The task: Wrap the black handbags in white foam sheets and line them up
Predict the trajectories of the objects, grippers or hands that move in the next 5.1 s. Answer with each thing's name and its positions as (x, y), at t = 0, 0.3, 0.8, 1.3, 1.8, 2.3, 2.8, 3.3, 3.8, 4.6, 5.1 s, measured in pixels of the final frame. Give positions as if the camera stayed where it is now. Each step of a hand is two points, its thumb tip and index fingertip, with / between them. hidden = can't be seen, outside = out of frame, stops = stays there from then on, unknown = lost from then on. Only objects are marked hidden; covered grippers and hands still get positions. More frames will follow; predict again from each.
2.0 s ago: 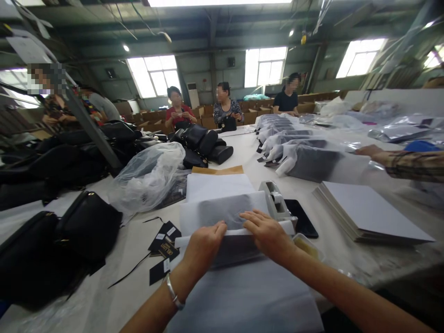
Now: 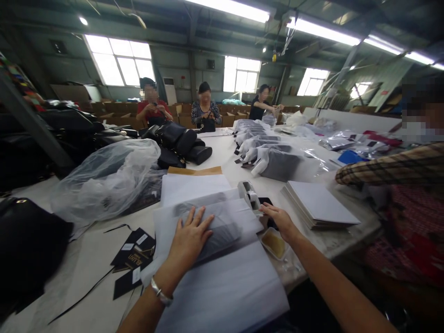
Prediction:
right hand: (261, 206)/(259, 211) (265, 204)/(263, 207) (272, 226)/(269, 226) (277, 221)/(270, 220) (221, 208)/(223, 207) (229, 193)/(229, 187) (260, 206)/(259, 212) (271, 216)/(267, 215) (269, 223)/(268, 225) (209, 215)/(210, 216) (191, 216)/(189, 203)

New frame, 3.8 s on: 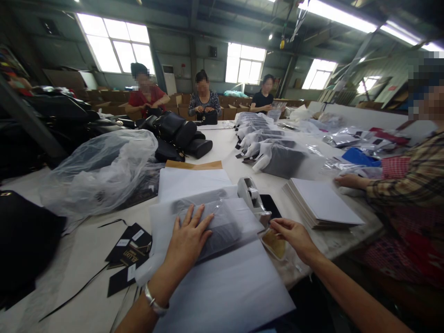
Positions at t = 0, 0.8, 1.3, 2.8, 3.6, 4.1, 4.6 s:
black handbag: (207, 224) (207, 224) (207, 224) (197, 184) (268, 153) (277, 168) (277, 168)
white foam sheet: (203, 228) (203, 228) (203, 228) (190, 183) (265, 155) (275, 167) (275, 167)
left hand: (207, 230)/(213, 216) (184, 218)/(186, 198) (183, 220)/(177, 196) (162, 199)/(162, 190) (219, 164)/(214, 155) (169, 212)/(169, 197) (17, 227)/outside
right hand: (271, 223)/(270, 224) (208, 215)/(210, 215) (190, 213)/(187, 199) (210, 182)/(205, 167) (270, 153)/(271, 147) unknown

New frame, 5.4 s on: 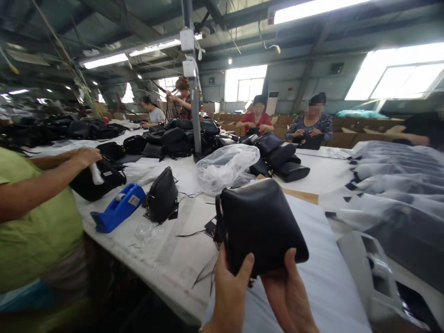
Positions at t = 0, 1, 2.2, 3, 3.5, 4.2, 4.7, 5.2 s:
black handbag: (262, 227) (311, 283) (303, 271) (292, 265) stops
white foam sheet: (305, 282) (305, 282) (305, 282) (305, 282) (305, 282) (305, 282) (305, 282) (277, 233)
left hand: (248, 251)/(229, 230) (240, 236)/(232, 222) (245, 234)/(246, 208) (247, 265)/(253, 240) (251, 254)/(250, 229) (286, 290)/(301, 270) (277, 288)/(301, 270) (283, 281)/(296, 272)
right hand: (288, 248)/(268, 233) (347, 280)/(328, 278) outside (327, 326)/(326, 277) (325, 324)/(325, 277) outside (313, 218)/(307, 217) (295, 207)/(295, 207)

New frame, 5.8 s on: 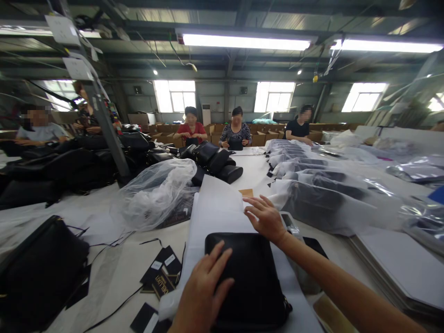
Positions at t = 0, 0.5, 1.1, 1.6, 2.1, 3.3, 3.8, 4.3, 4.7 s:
white foam sheet: (225, 222) (251, 250) (241, 273) (245, 280) (245, 293) (243, 298) (242, 292) (239, 281) (239, 280)
left hand: (225, 274)/(230, 248) (229, 242)/(233, 246) (206, 307)/(222, 296) (219, 318)/(227, 301) outside/(251, 312) (231, 323)/(241, 321) (226, 318)/(234, 316) (222, 302)/(226, 306) (225, 284)/(223, 285)
right hand: (248, 212)/(245, 213) (269, 268)/(261, 262) (284, 274)/(273, 277) (300, 310)/(281, 307) outside (276, 319)/(270, 304) (277, 312)/(262, 308) (279, 303)/(268, 301) (264, 284)/(268, 285)

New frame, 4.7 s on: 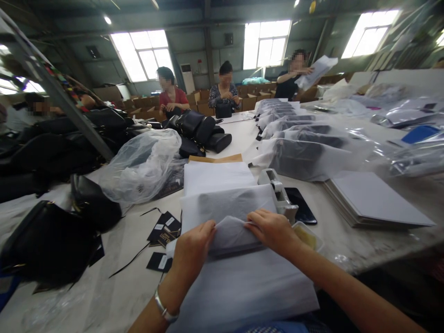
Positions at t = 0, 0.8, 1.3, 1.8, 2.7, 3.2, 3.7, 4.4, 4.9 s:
left hand: (214, 228)/(213, 230) (231, 239)/(241, 227) (231, 240)/(240, 228) (231, 239)/(240, 227) (233, 239)/(241, 227) (231, 238)/(240, 228) (233, 239)/(241, 227) (233, 239)/(241, 228) (211, 225)/(219, 210)
right hand: (247, 223)/(250, 224) (289, 198)/(290, 192) (292, 198)/(290, 200) (297, 217)/(295, 218) (245, 215)/(249, 212) (275, 184)/(277, 180) (289, 199)/(288, 202) (300, 218)/(298, 220) (264, 231)/(263, 231)

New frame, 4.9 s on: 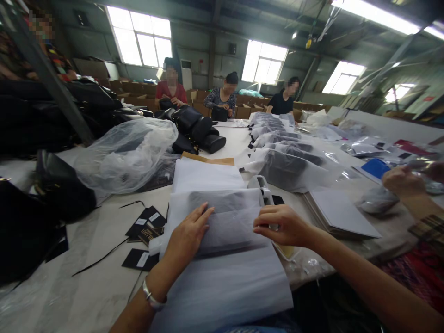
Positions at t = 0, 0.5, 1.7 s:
left hand: (202, 224)/(212, 209) (199, 226)/(198, 197) (225, 208)/(224, 193)
right hand: (256, 231)/(255, 232) (205, 221)/(210, 218) (230, 250)/(224, 223)

